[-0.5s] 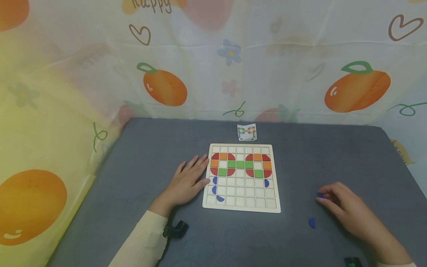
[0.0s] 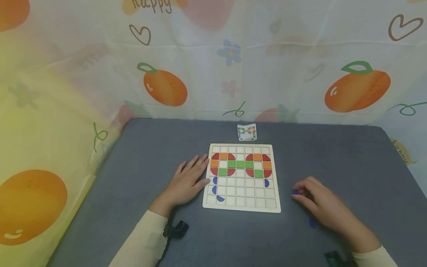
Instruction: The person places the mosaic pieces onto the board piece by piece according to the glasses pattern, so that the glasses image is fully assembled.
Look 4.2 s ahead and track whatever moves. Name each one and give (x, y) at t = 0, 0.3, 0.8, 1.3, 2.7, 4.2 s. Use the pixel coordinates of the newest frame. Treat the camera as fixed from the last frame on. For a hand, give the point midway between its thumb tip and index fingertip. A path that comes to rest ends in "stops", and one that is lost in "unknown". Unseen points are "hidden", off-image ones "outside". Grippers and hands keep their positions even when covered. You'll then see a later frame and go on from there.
blue semicircle mosaic piece: (296, 192) (280, 191) (268, 193) stops
right hand: (288, 193) (272, 194) (263, 193) (265, 195) (266, 195) (310, 198)

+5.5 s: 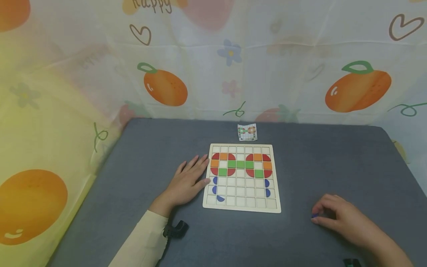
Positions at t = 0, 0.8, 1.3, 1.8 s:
blue semicircle mosaic piece: (315, 216) (313, 213) (304, 211) (290, 209)
right hand: (307, 217) (309, 216) (299, 213) (285, 211)

